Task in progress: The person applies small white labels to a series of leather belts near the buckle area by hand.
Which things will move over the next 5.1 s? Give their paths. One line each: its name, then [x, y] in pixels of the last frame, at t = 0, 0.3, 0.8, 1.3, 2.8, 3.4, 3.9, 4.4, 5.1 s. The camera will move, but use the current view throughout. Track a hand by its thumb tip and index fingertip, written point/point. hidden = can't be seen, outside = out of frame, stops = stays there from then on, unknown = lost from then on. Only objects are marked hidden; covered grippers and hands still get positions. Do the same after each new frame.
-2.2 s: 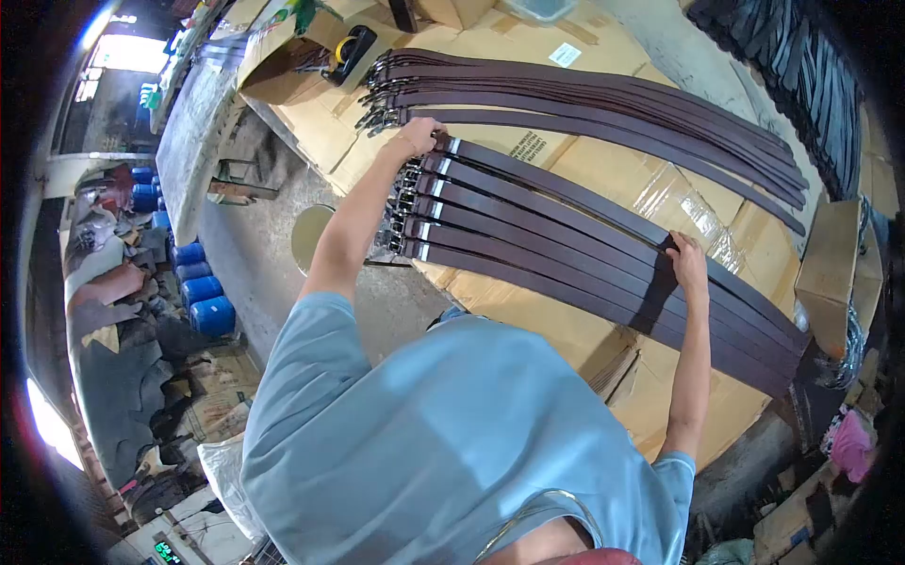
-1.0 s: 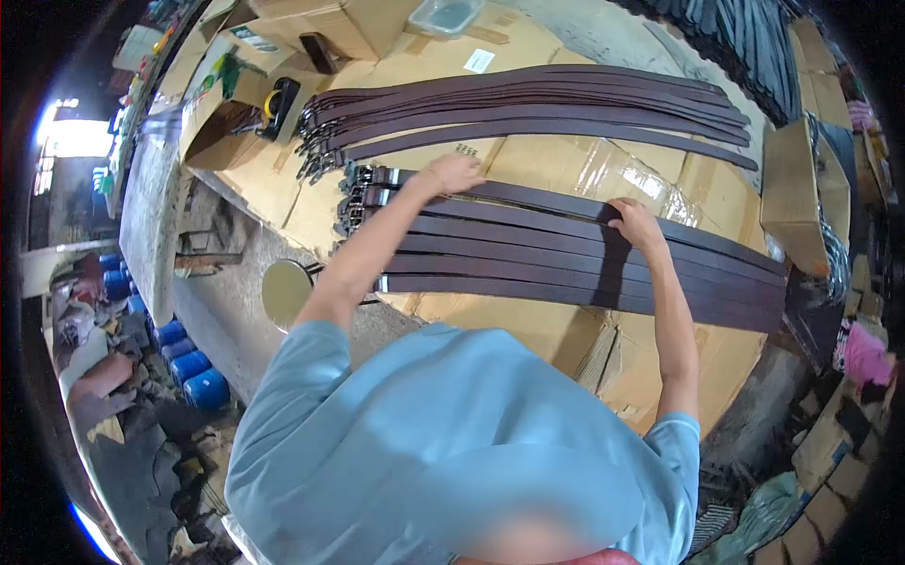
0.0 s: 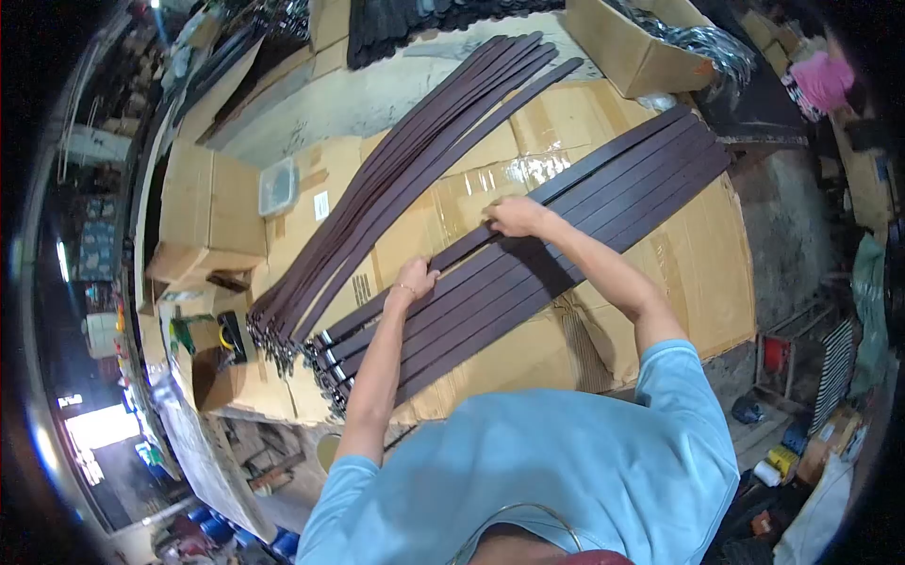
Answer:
dark brown leather belt with white label: [484, 233] [515, 212] [515, 212] [480, 235] stops
left hand: [438, 273]/[429, 265] [446, 265]/[433, 259] [448, 266]/[432, 263] [423, 273]/[400, 252] [349, 514]/[347, 508] [282, 445]/[282, 443] [257, 389]/[248, 392] [259, 391]/[251, 391] [268, 406]/[266, 402]
right hand: [498, 228]/[491, 216] [578, 179]/[568, 173] [579, 184]/[573, 178] [680, 115]/[679, 80] outside [251, 400]/[248, 393] [279, 412]/[278, 405] [281, 420]/[276, 410] [281, 422]/[276, 414]

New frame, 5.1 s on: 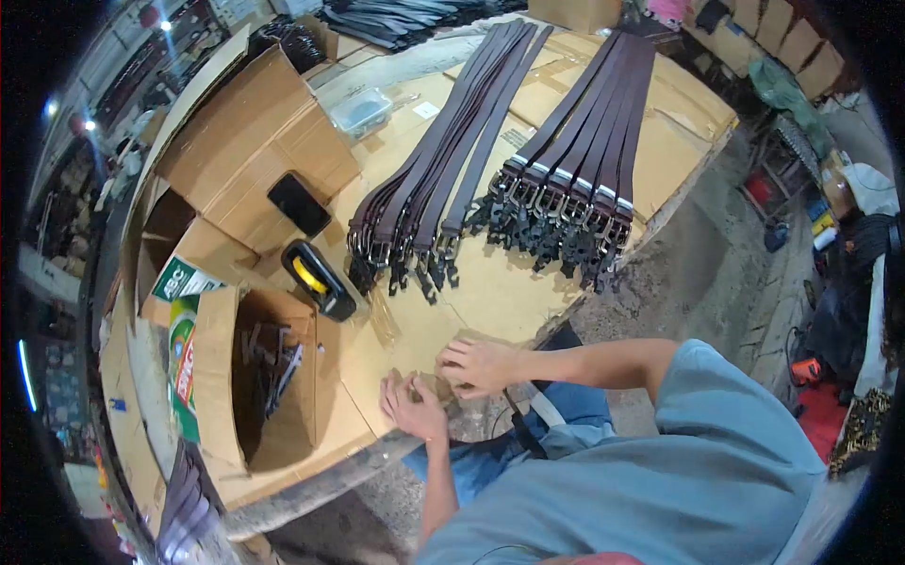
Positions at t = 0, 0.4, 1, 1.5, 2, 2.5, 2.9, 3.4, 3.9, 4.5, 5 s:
left hand: [417, 382]/[409, 379] [500, 187]/[482, 181] [529, 160]/[516, 170] [525, 164]/[520, 175] [528, 138]/[508, 124] [544, 254]/[542, 248] [412, 389]/[388, 380] stops
right hand: [463, 390]/[450, 373] [464, 394]/[449, 377] [461, 392]/[441, 368] [465, 394]/[441, 371] [462, 390]/[447, 368] [477, 386]/[463, 365] [464, 393]/[455, 373] [459, 390]/[447, 372] [453, 393]/[445, 378] [445, 276]/[444, 268] [452, 262]/[449, 248]

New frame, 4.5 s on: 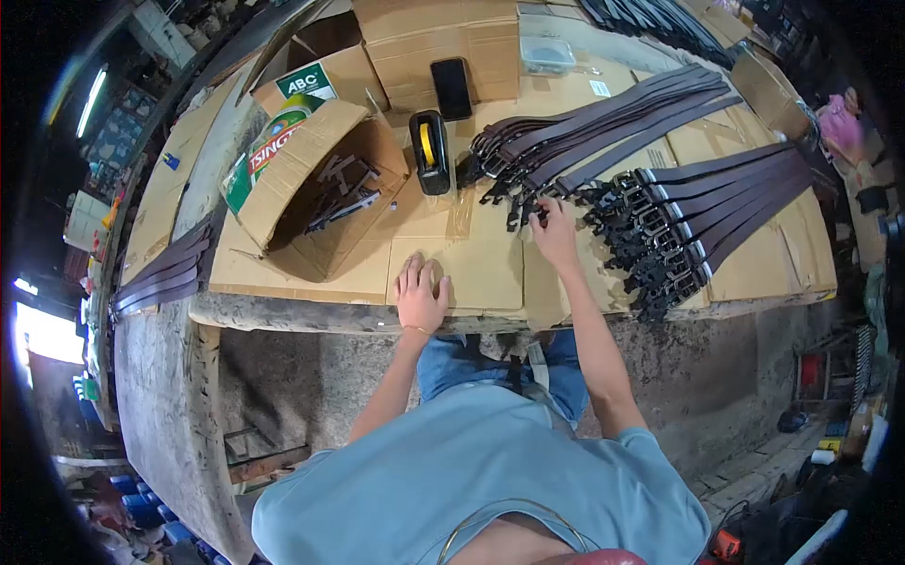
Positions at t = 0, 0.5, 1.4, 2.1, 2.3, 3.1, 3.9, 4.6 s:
dark brown leather belt with metal buckle: hidden hidden [638, 132] [559, 148] [559, 148] [512, 170] [535, 157] [548, 159]
small white label strip: hidden hidden hidden hidden hidden [333, 216] [518, 293] [516, 258]
left hand: [444, 280]/[431, 262] [446, 281]/[432, 264] [443, 281]/[428, 263] [443, 281]/[430, 263] [444, 280]/[431, 262] [328, 211]/[326, 201] [506, 298]/[504, 287] [520, 276]/[516, 264]
right hand: [537, 216]/[540, 209] [549, 210]/[555, 198] [554, 179]/[559, 168] [501, 287]/[495, 278] [526, 279]/[523, 269] [508, 286]/[517, 275] [511, 297]/[518, 283] [525, 259]/[525, 257]

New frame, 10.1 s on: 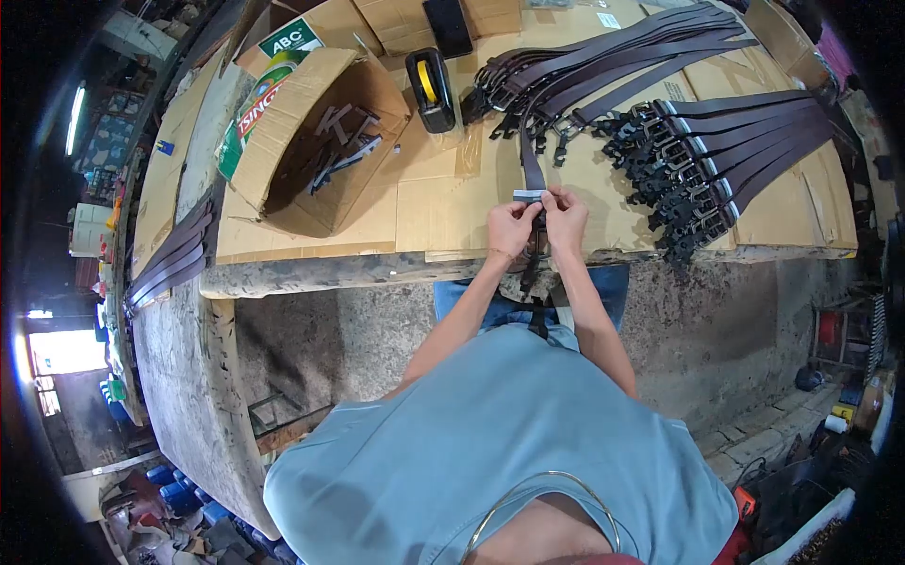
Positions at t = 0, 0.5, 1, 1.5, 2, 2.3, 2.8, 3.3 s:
left hand: [538, 205]/[531, 214] [538, 204]/[531, 216] [527, 194]/[525, 193] [526, 196]/[523, 195] [514, 193]/[518, 193] [512, 191]/[513, 190] [515, 194]/[508, 194] [520, 190]/[519, 194]
right hand: [545, 193]/[548, 187] [539, 192]/[544, 185] [534, 192]/[541, 183] [534, 194]/[531, 195] stops

